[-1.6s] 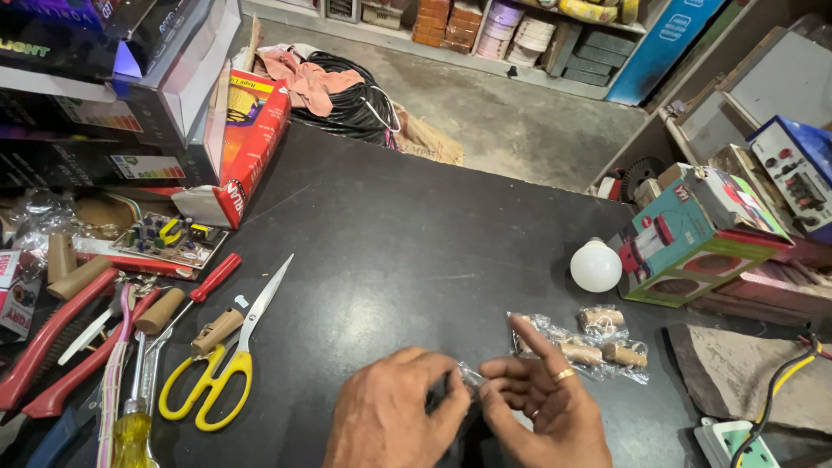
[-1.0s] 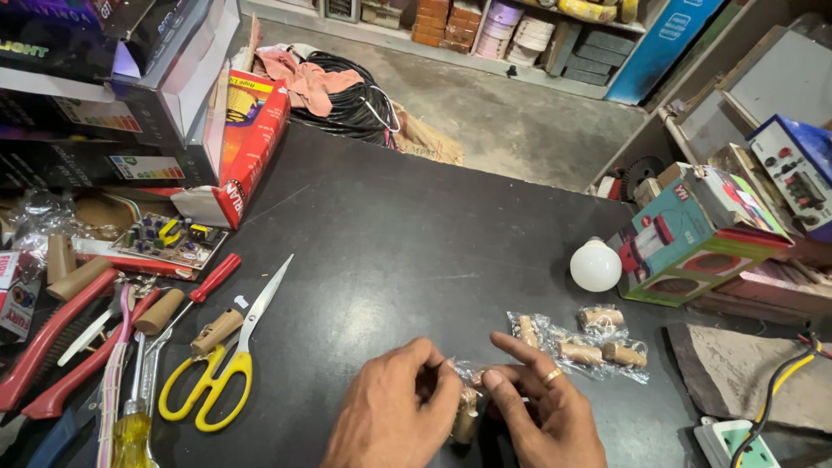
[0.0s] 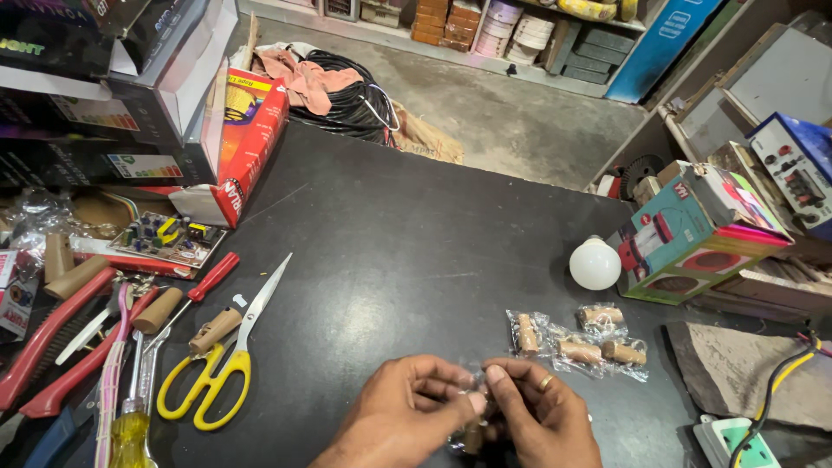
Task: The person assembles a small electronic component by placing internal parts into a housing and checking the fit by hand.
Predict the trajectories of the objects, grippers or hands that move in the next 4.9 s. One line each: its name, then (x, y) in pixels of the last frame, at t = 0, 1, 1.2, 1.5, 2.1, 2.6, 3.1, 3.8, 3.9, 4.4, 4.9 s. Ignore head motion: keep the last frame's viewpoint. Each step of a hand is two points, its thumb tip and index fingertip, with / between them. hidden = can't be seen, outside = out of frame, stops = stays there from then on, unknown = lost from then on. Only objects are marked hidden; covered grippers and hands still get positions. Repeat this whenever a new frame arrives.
cork-shaped light in clear bag: (472, 423) (450, 431) (450, 429) (452, 437) (574, 314) (569, 346) stops
cork-shaped light housing with LED wire: (159, 311) (159, 311) (159, 311) (159, 311) (159, 311) (159, 311) (134, 282) (436, 399) (440, 400) (435, 397) (431, 400)
left hand: (474, 397)/(459, 381) (423, 421)/(431, 408) (426, 428)/(439, 412) (435, 418)/(438, 389) (414, 346)/(406, 306) (133, 293)/(117, 274) (151, 296)/(135, 286) (422, 403)/(436, 398) (424, 404)/(433, 398) (428, 400)/(438, 402) (426, 397)/(425, 399)
right hand: (492, 372)/(486, 366) (475, 419)/(466, 402) (479, 424)/(465, 408) (466, 414)/(465, 395) (570, 344)/(587, 315) (460, 399)/(463, 382) (435, 424)/(433, 402) (453, 392)/(451, 376) (457, 392)/(455, 378) (443, 425)/(445, 383) (440, 427)/(438, 381)

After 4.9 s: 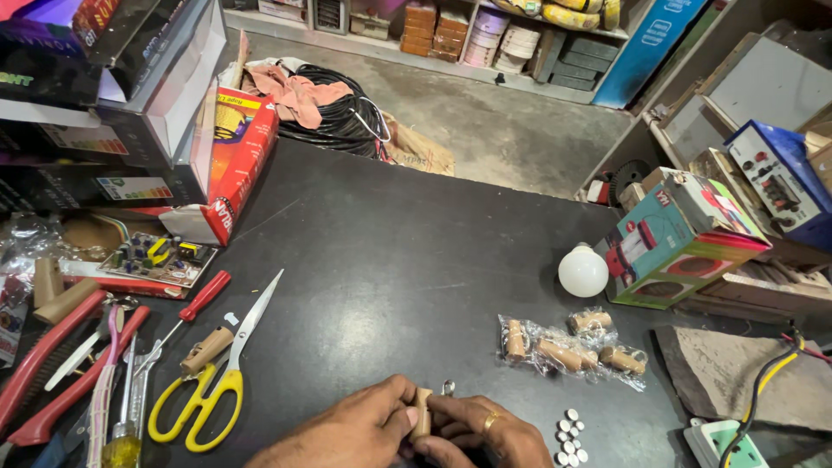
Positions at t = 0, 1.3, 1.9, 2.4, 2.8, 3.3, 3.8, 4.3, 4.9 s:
cork-shaped light housing with LED wire: (421, 413) (420, 411) (410, 401) (421, 400) (426, 409) stops
silver button cell: hidden hidden hidden hidden hidden hidden hidden (504, 424) (466, 404)
left hand: (417, 410)/(416, 412) (417, 409)/(414, 423) (410, 387)/(420, 408) (418, 388)/(430, 406) (425, 397)/(434, 411) stops
right hand: (431, 440)/(429, 394) (437, 445)/(448, 385) (571, 420)/(570, 403) (481, 421)/(473, 394) (440, 428)/(434, 408) (582, 413)/(573, 396) (561, 437)/(570, 432) (553, 418)/(548, 398) (470, 415)/(458, 402)

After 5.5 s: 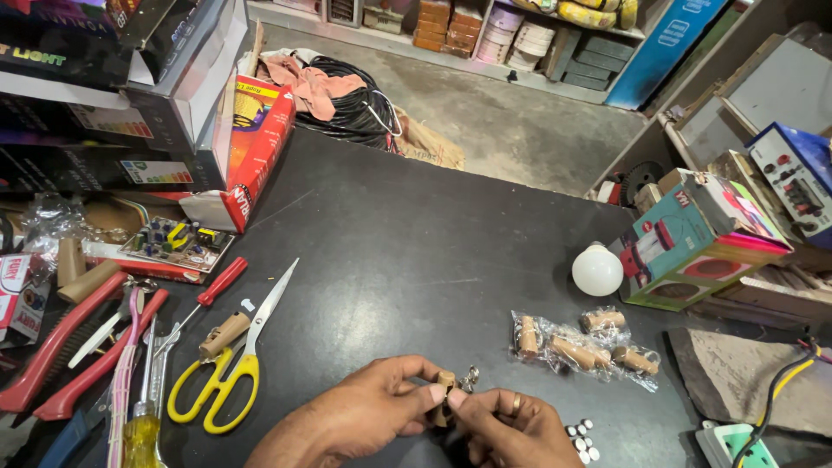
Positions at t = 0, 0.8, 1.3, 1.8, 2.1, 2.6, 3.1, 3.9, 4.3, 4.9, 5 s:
small tan battery cover: (468, 444) (468, 444) (468, 444) (468, 444) (468, 444) (468, 444) (468, 444) (468, 444) (464, 447) (460, 431) (454, 434)
left hand: (437, 390)/(447, 392) (432, 382)/(442, 390) (432, 378)/(439, 394) (431, 378)/(439, 389) (435, 380)/(443, 395) (435, 383)/(444, 394) (442, 394)/(451, 397) (440, 385)/(453, 395) (431, 372)/(447, 385) stops
right hand: (457, 395)/(460, 420) (583, 425)/(581, 412) (560, 394)/(556, 381) (459, 403)/(452, 381) (451, 402)/(448, 385) (456, 405)/(449, 386) (455, 403)/(456, 396) (454, 403)/(458, 393) (467, 440)/(466, 413) (460, 414)/(457, 401) (450, 412)/(451, 403)

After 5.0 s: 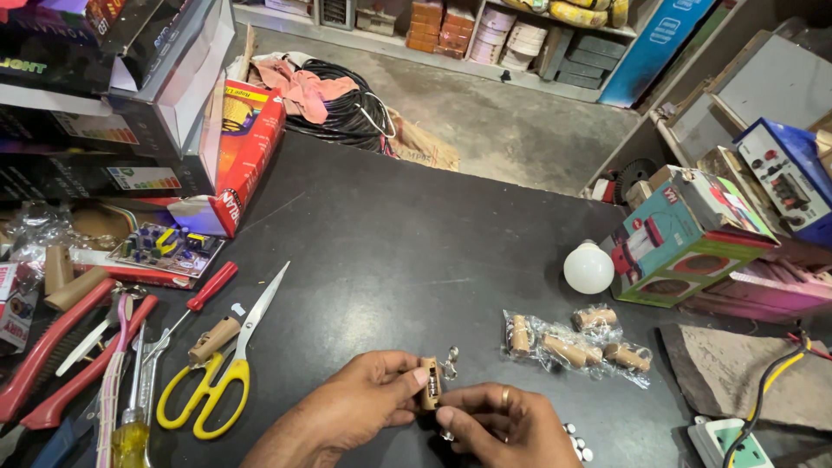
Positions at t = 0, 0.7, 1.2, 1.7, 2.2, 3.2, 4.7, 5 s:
small tan battery cover: (447, 433) hidden hidden (459, 372) (465, 368) (445, 387) hidden hidden
left hand: (424, 372)/(438, 380) (424, 376)/(433, 380) (426, 374)/(438, 377) (427, 373)/(438, 381) (427, 374)/(437, 383) (433, 384)/(448, 390) (441, 405)/(446, 400) (447, 412)/(451, 407)
right hand: (446, 412)/(447, 402) (451, 402)/(446, 403) (469, 390)/(465, 387) (486, 385)/(474, 370) (491, 382)/(479, 364) (459, 398)/(450, 377) (238, 307)/(232, 299) (242, 302)/(235, 296)

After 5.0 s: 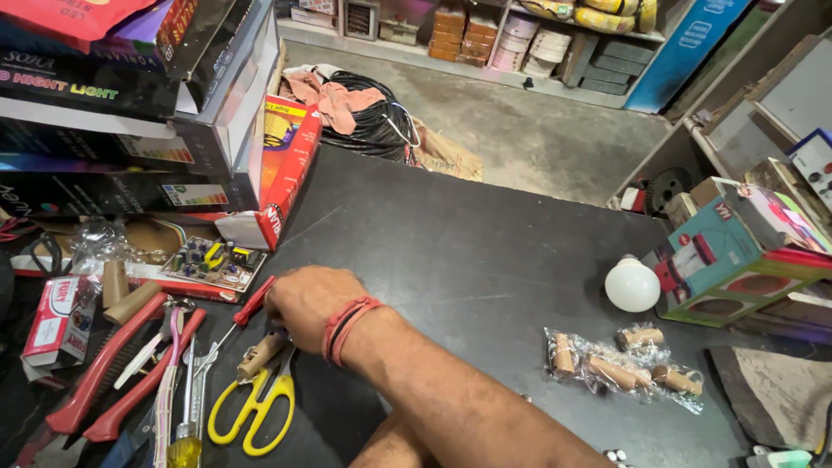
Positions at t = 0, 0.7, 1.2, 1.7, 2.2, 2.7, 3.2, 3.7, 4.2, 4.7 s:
tan cork-shaped light housing: (261, 355) (260, 359) (235, 382) stops
left hand: (498, 437)/(500, 431) (498, 435)/(496, 427) (493, 423)/(488, 412) (490, 423)/(495, 416) stops
right hand: (289, 319)/(282, 313) (282, 339)/(295, 319) (480, 328)/(468, 312) (523, 429)/(517, 414) (514, 423)/(512, 411) (514, 425)/(515, 409) (512, 422)/(513, 409) (510, 425)/(505, 408) (507, 426)/(502, 406) (531, 407)/(544, 375)

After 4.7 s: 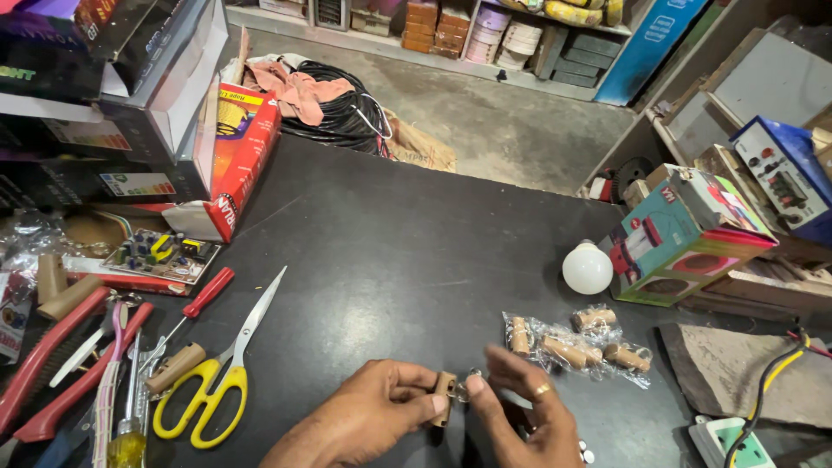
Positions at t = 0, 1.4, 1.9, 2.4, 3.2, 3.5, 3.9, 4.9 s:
cork-shaped light housing with LED wire: (443, 398) (442, 396) (444, 396) (442, 399) (496, 425) (500, 423) (513, 408) (510, 416)
small clear plastic bag: hidden hidden hidden hidden (427, 400) (430, 408) (453, 376) (451, 358)
right hand: (476, 384)/(491, 354) (439, 408)/(444, 365) (440, 405)/(446, 369) (436, 407)/(444, 369) (448, 418)/(448, 429) (455, 415)/(456, 432) (477, 377)/(465, 401) (465, 397)/(461, 408)

